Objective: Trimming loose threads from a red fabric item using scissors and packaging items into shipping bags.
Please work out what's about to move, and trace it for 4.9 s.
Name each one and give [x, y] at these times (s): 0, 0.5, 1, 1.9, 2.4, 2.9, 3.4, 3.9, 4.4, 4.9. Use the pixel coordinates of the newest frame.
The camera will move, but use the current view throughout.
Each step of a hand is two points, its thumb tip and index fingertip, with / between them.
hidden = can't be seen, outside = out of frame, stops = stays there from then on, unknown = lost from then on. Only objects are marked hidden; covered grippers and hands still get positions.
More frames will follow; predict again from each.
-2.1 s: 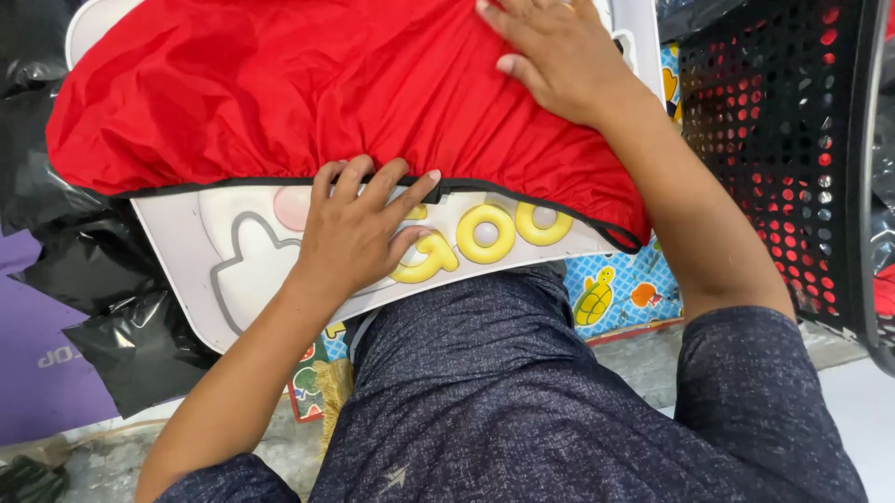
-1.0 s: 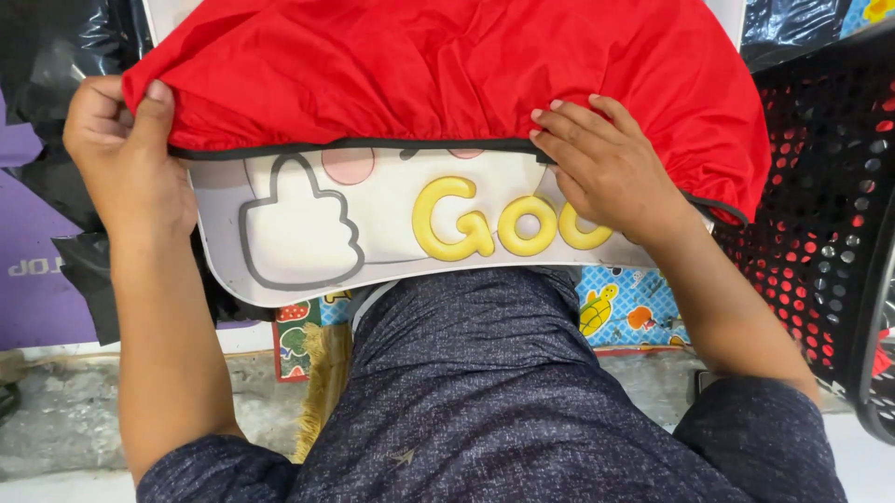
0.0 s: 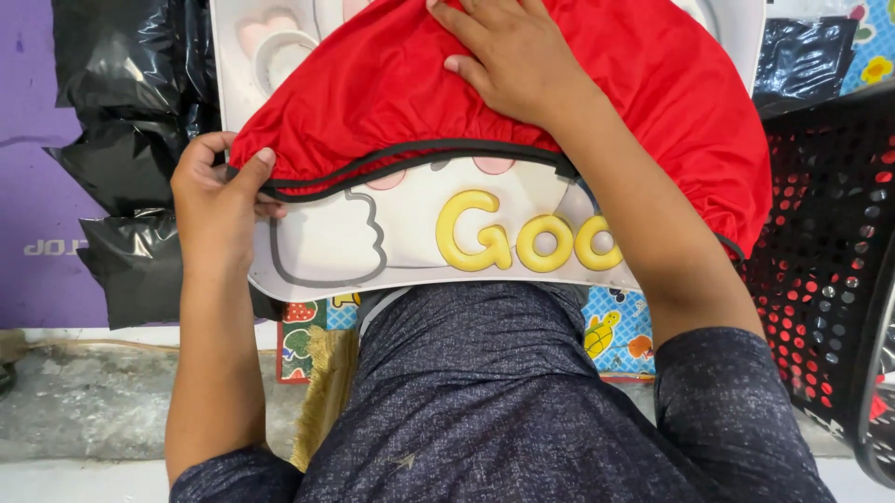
red fabric cover with black trim: [510, 95] [522, 93] [525, 107] [510, 114] [521, 109] [515, 114] [601, 102] [682, 75] [639, 72] [600, 97]
left hand: [262, 154]/[247, 142] [230, 156]/[241, 168] [259, 79]/[253, 77] outside outside [342, 253]/[350, 200] [414, 203]/[429, 176] [515, 33]/outside [508, 8]/[511, 0] [443, 46]/[435, 43]
right hand: [451, 56]/outside [386, 196]/[375, 180] [396, 221]/[381, 202] [421, 285]/[402, 267] [402, 274]/[398, 265] [450, 262]/[448, 247] [522, 265]/[552, 229] outside [820, 57]/[819, 48] [769, 88]/[788, 59]

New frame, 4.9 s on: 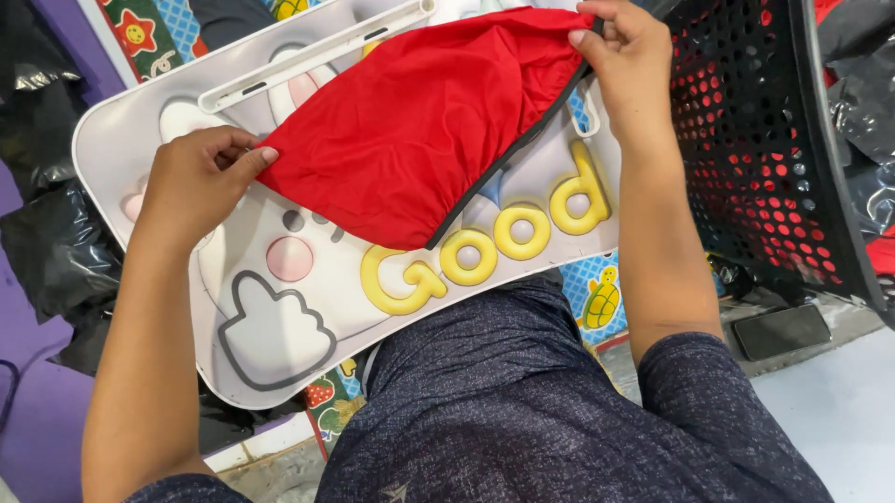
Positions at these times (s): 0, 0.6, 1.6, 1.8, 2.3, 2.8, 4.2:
red fabric cover with black trim: [427, 126] [349, 147] [346, 161] [342, 162] [346, 183] [344, 186] [364, 194]
small flat green piece: hidden hidden hidden hidden [707, 195] [359, 79] [420, 153]
left hand: [266, 155]/[262, 154] [269, 171]/[242, 133] [432, 292]/[431, 250] [439, 302]/[421, 255] [419, 288]/[369, 227] [421, 293]/[370, 227] [275, 188]/[243, 176]
right hand: [578, 40]/[576, 10] [508, 192]/[522, 168] [582, 215]/[599, 199] [574, 235]/[586, 222] [710, 208]/[712, 200] [335, 72]/[336, 63] [430, 166]/[434, 151]

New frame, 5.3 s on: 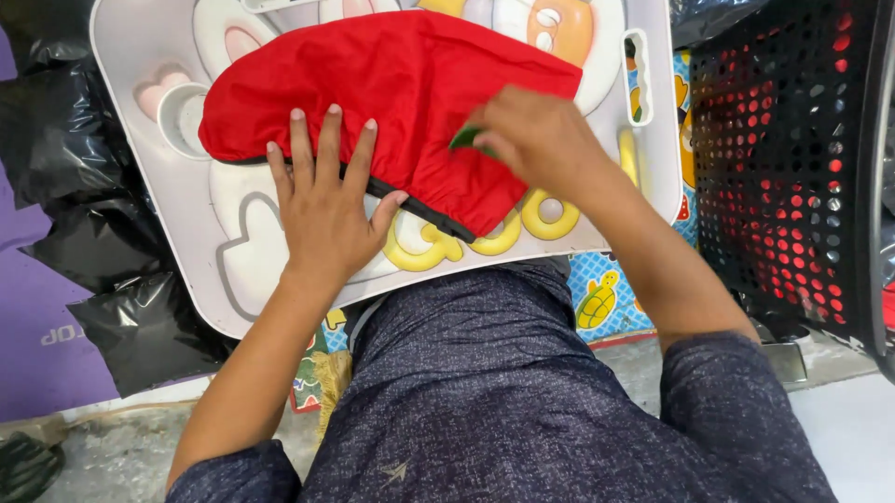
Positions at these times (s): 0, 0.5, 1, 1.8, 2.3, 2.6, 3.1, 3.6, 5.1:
red fabric cover with black trim: [399, 109] [399, 109] [410, 113] [422, 139] [424, 138] [429, 127] [431, 143] [434, 138] [453, 131]
left hand: [406, 187]/[368, 123] [415, 191]/[377, 125] [342, 173]/[311, 121] [271, 180]/[269, 168] [289, 191]/[281, 159] [291, 171]/[293, 166] [300, 150]/[290, 139] [294, 155]/[290, 165] [427, 241]/[433, 203]

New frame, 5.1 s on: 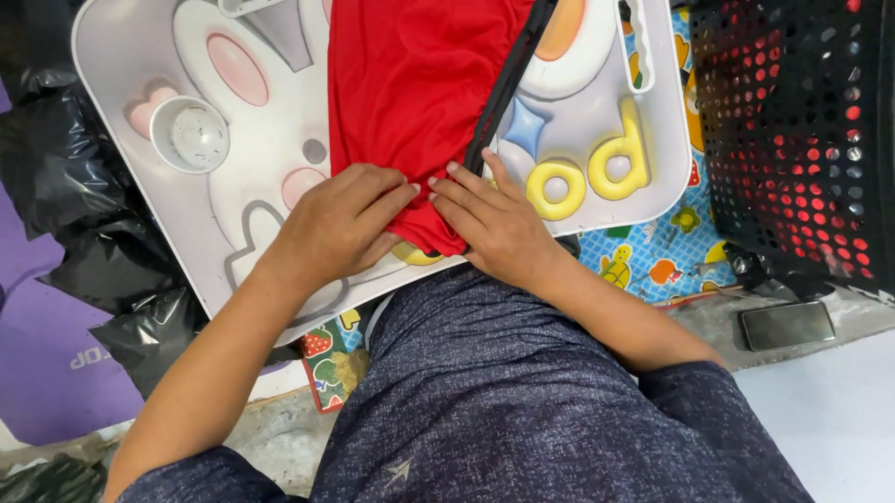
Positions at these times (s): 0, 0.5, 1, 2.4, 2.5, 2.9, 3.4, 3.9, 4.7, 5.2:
red fabric cover with black trim: [427, 105] [417, 76] [417, 69] [420, 68] [419, 69] [422, 65] [426, 54] [418, 27] [395, 12] [377, 3]
left hand: [410, 224]/[413, 184] [371, 150]/[375, 129] [372, 130]/[362, 93] [279, 70]/[251, 53] [321, 84]/[280, 64] [287, 75]/[276, 48] [340, 138]/[337, 110] [347, 49]/[348, 36] [314, 30]/outside outside
right hand: [431, 230]/[428, 190] [468, 141]/[493, 74] [458, 129]/[442, 106] [463, 164]/[457, 122] [456, 165]/[456, 119] [473, 169]/[460, 124] [486, 137]/[492, 88] [503, 22]/outside outside outside

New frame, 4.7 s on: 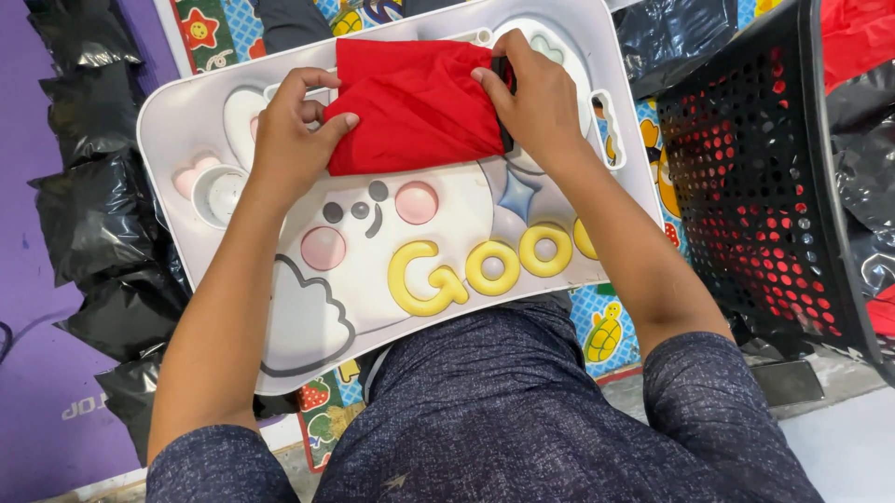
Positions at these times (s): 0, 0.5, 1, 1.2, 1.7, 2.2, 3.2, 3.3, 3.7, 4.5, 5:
red fabric cover with black trim: [417, 106] [403, 100] [400, 103] [404, 106] [414, 119] [445, 134] [448, 156] [446, 155] [447, 152] [462, 156] [472, 155]
left hand: [350, 118]/[335, 83] [331, 87]/[302, 79] [309, 99]/[323, 72] [319, 100]/[318, 92] [381, 159]/[375, 135] [443, 225]/[469, 203] [442, 243]/[446, 228] [440, 244]/[452, 213] [436, 250]/[456, 210] [449, 262]/[414, 220] [424, 233]/[424, 187]
right hand: [480, 70]/[500, 57] [472, 98]/[482, 78] [470, 121]/[489, 94] [470, 121]/[491, 104] [454, 200]/[487, 164] [469, 241]/[467, 216] [471, 144]/[442, 111] [486, 133]/[464, 95] [452, 180]/[437, 127] [443, 296]/[427, 203] [444, 258]/[441, 197]

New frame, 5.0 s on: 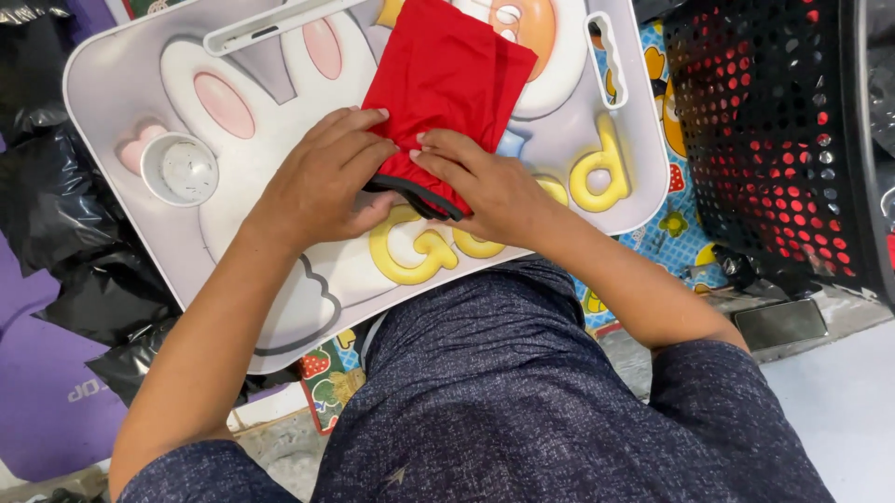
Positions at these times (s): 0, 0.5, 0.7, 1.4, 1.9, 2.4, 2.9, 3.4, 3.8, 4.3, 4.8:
red fabric cover with black trim: [447, 101] [454, 100] [457, 100] [462, 98] [458, 92] [459, 69] [451, 92] [467, 92] [467, 91] [447, 77] [443, 66]
left hand: [401, 195]/[396, 143] [390, 112]/[396, 102] [391, 106]/[399, 80] [466, 143]/[466, 63] [456, 168]/[450, 67] [405, 96]/[420, 44] [410, 92]/[394, 61] [458, 99]/[447, 34] [484, 129]/[478, 51] [449, 104]/[452, 34] [451, 104]/[468, 46]
right hand: [427, 220]/[416, 152] [479, 143]/[489, 88] [491, 117]/[503, 79] [488, 115]/[518, 61] [472, 182]/[468, 79] [492, 97]/[498, 52] [494, 85]/[515, 24] [488, 105]/[506, 51] [480, 102]/[500, 27] [456, 106]/[466, 28] [466, 108]/[462, 27]

